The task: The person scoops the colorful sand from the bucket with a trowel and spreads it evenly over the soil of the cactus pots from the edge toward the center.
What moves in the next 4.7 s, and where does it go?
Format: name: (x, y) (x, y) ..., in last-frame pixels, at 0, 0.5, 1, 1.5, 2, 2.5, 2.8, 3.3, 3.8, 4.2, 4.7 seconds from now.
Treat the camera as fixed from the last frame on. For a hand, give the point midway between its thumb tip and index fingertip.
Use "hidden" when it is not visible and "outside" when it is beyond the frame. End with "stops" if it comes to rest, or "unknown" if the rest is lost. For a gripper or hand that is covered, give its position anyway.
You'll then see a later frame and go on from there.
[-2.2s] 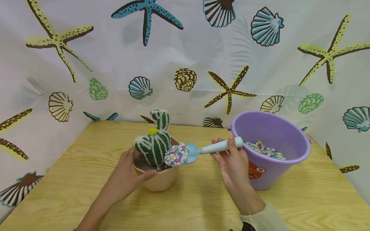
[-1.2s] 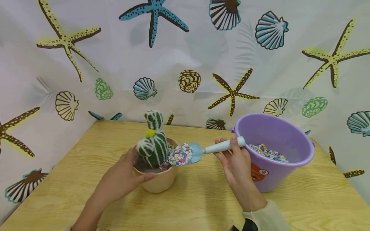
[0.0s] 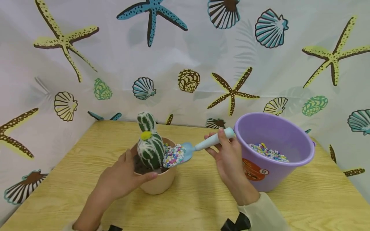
light blue plastic trowel: (199, 147) (201, 145) (203, 143) (203, 142) (204, 135) (196, 140) (193, 139) (196, 139) (198, 137) (207, 135) (226, 132)
right hand: (207, 128) (207, 125) (208, 123) (207, 121) (206, 118) (195, 120) (191, 121) (197, 118) (199, 117) (208, 113) (227, 110)

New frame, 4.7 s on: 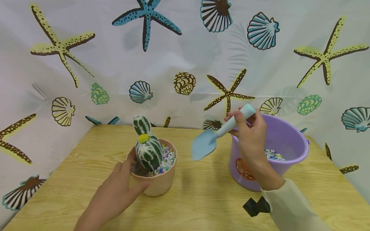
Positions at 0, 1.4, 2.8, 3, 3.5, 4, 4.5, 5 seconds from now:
light blue plastic trowel: (221, 132) (262, 121) (278, 131) (276, 135) (273, 135) (273, 136) (273, 136) (277, 128)
left hand: (138, 163) (188, 165) (215, 140) (216, 138) (223, 132) (228, 134) stops
right hand: (221, 111) (267, 101) (270, 109) (265, 112) (258, 115) (263, 115) (262, 115) (263, 110)

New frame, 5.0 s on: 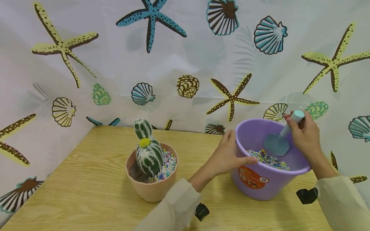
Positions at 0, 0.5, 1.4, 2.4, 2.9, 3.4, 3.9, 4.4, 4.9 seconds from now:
light blue plastic trowel: (283, 134) (277, 138) (278, 149) (276, 150) (275, 148) (274, 149) (280, 139) (280, 139) (273, 147)
right hand: (268, 115) (261, 120) (265, 123) (262, 125) (266, 124) (262, 125) (273, 118) (273, 117) (263, 124)

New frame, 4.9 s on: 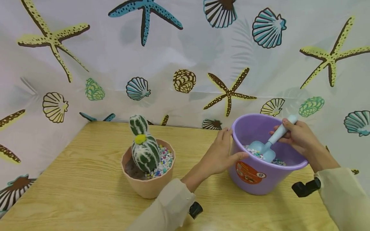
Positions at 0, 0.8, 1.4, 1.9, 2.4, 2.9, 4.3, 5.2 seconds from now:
light blue plastic trowel: (270, 142) (275, 132) (276, 134) (275, 137) (276, 137) (276, 135) (276, 133) (243, 141)
left hand: (225, 137) (224, 139) (220, 141) (221, 142) (222, 142) (212, 147) (141, 169) (127, 151)
right hand: (260, 120) (273, 114) (273, 114) (274, 115) (274, 116) (277, 114) (284, 119) (254, 124)

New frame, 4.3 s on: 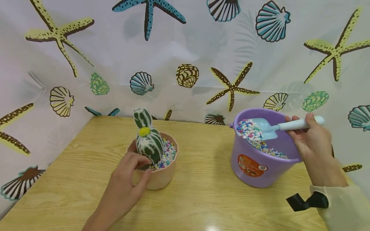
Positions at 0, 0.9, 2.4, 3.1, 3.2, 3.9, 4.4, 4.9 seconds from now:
light blue plastic trowel: (278, 128) (245, 135) (213, 140) (208, 140) (207, 139) (203, 139) (198, 136) (199, 132)
left hand: (145, 161) (131, 144) (135, 148) (134, 148) (134, 148) (139, 154) (138, 156) (137, 156)
right hand: (287, 113) (257, 118) (224, 122) (218, 122) (217, 121) (210, 119) (201, 115) (198, 110)

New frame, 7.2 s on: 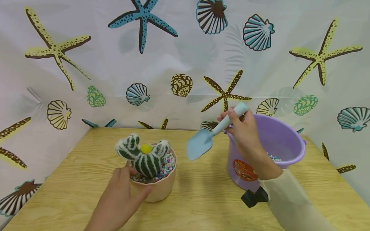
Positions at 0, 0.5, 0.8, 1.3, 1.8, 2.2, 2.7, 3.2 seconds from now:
light blue plastic trowel: (216, 131) (230, 129) (244, 124) (272, 118) (285, 123) (281, 125) (268, 129) (267, 134)
left hand: (140, 172) (154, 178) (170, 177) (192, 162) (208, 144) (219, 135) (225, 137) unknown
right hand: (216, 110) (231, 107) (245, 103) (276, 96) (281, 101) (269, 104) (249, 114) (251, 116)

